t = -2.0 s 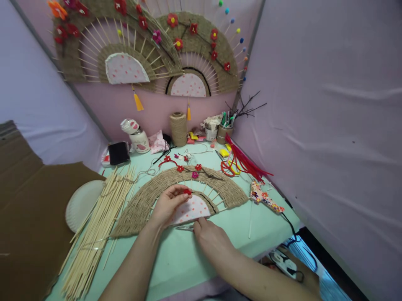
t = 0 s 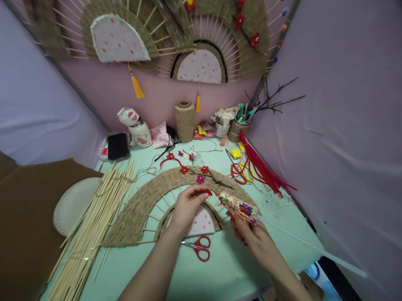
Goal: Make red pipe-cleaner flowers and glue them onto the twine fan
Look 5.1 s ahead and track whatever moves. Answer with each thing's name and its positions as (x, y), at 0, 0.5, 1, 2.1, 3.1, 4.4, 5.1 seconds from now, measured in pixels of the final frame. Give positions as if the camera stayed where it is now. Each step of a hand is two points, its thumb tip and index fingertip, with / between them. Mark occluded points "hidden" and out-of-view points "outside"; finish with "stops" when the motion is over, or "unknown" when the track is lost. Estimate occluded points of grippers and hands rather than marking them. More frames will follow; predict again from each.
floral-patterned hot glue gun: (241, 209) (234, 210) (235, 212) (279, 218) (280, 217) (284, 219) (284, 220)
small red pipe-cleaner flower bud: (208, 192) (207, 193) (206, 194) (211, 173) (213, 177) stops
left hand: (209, 194)/(208, 188) (209, 196)/(207, 190) (208, 196)/(207, 191) (209, 175)/(215, 171) (213, 177)/(216, 178) (215, 180)/(215, 179) (213, 179)/(216, 176)
right hand: (235, 217)/(239, 238) (231, 215)/(237, 237) (231, 217)/(234, 237) (267, 222)/(261, 231) (270, 223)/(263, 228) (274, 223)/(265, 228) (275, 224)/(266, 229)

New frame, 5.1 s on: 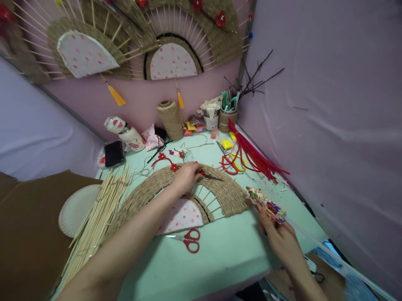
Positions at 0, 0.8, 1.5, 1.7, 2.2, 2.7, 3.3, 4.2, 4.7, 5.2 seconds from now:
floral-patterned hot glue gun: (269, 207) (280, 204) (270, 200) (269, 201) (270, 203) (270, 205) (262, 212) stops
left hand: (202, 174)/(204, 170) (172, 187)/(174, 186) (157, 202)/(161, 203) (158, 203)/(162, 204) (160, 204)/(165, 204) (162, 204)/(168, 203) (160, 201)/(164, 204) (150, 200)/(154, 205) (151, 200)/(156, 201) (153, 201)/(158, 198)
right hand: (261, 212)/(256, 218) (270, 209)/(272, 220) (272, 206)/(273, 194) (271, 206)/(273, 193) (273, 208)/(273, 196) (278, 209)/(284, 195) (229, 164)/(230, 162) (216, 168)/(218, 167) (232, 176)/(235, 177) (247, 178)/(247, 176)

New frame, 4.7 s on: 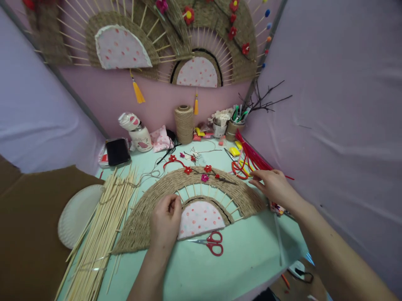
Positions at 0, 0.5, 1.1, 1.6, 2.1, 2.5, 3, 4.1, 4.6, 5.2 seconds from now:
short red pipe cleaner: (173, 161) (173, 161) (173, 161) (173, 161) (173, 161) (170, 164) (172, 220) (188, 211) (189, 225) (179, 228)
left hand: (178, 199)/(180, 201) (179, 201)/(183, 198) (177, 198)/(179, 197) (162, 195)/(162, 192) (154, 195)/(155, 193) (157, 195)/(159, 193) (162, 205)/(162, 201) (198, 196)/(196, 199) (196, 200)/(196, 208) (185, 202)/(186, 208)
right hand: (250, 179)/(251, 180) (264, 180)/(262, 179) (259, 169)/(254, 169) (239, 171)/(235, 167) (196, 158)/(198, 160) (178, 162)/(181, 158) (195, 204)/(192, 209) (200, 191)/(203, 196) (200, 200)/(194, 201) (198, 201)/(193, 200)

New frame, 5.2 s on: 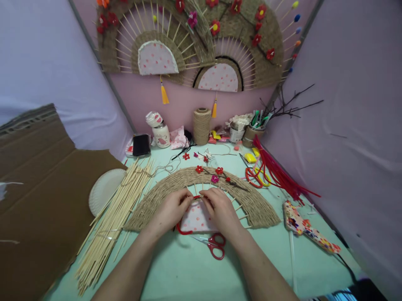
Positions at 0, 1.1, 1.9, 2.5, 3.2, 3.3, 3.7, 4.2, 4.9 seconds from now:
short red pipe cleaner: (182, 219) (187, 220) (188, 216) (193, 213) (198, 212) (198, 212) (196, 212) (208, 216) (205, 206)
left hand: (191, 195)/(191, 202) (198, 199)/(200, 202) (198, 199)/(197, 204) (200, 196)/(201, 197) (204, 197)/(201, 198) (204, 197)/(201, 198) (201, 195)/(199, 196) (202, 196)/(203, 192) (198, 192)/(197, 192)

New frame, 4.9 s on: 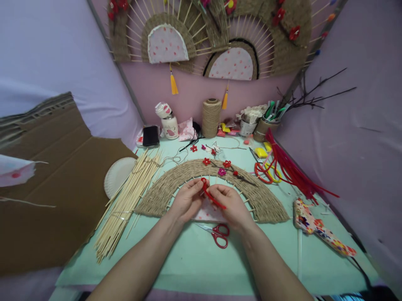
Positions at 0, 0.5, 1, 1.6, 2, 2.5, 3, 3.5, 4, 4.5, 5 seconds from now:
short red pipe cleaner: (210, 196) (210, 207) (209, 207) (212, 203) (213, 201) (213, 200) (211, 202) (214, 207) (215, 203) (213, 205) (208, 217)
left hand: (204, 183)/(203, 183) (210, 189)/(212, 190) (214, 191)/(211, 192) (212, 186)/(210, 188) (216, 193)/(215, 186) (211, 188)/(213, 187) (210, 189)/(211, 190) (215, 191)/(214, 195) (213, 190)/(211, 194) (211, 192)/(211, 195) (213, 206)/(209, 209)
right hand: (209, 186)/(208, 192) (213, 188)/(212, 188) (215, 185)/(215, 189) (213, 185)/(213, 186) (215, 183)/(215, 184) (214, 182)/(214, 184) (213, 187)/(213, 186) (217, 191)/(213, 192) (214, 187)/(214, 188) (214, 191)/(214, 191) (215, 202)/(214, 206)

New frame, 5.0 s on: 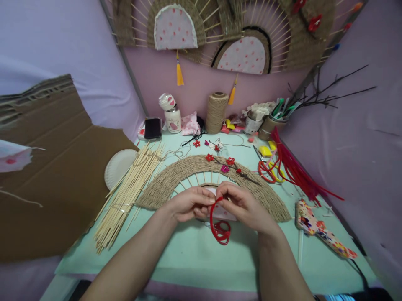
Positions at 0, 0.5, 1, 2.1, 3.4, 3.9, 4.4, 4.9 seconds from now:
short red pipe cleaner: (212, 214) (218, 201) (220, 202) (217, 199) (211, 184) (217, 193) stops
left hand: (218, 203)/(213, 205) (215, 191)/(215, 193) (215, 192)/(218, 195) (218, 191)/(214, 187) (213, 184)/(210, 185) (216, 187)/(214, 189) (218, 188)/(216, 188) (221, 188)/(216, 190)
right hand: (220, 199)/(218, 203) (218, 190)/(219, 189) (218, 190)/(220, 192) (218, 190)/(217, 194) (216, 187)/(211, 187) (218, 183)/(218, 187) (218, 181)/(219, 181) (221, 180)/(221, 179)

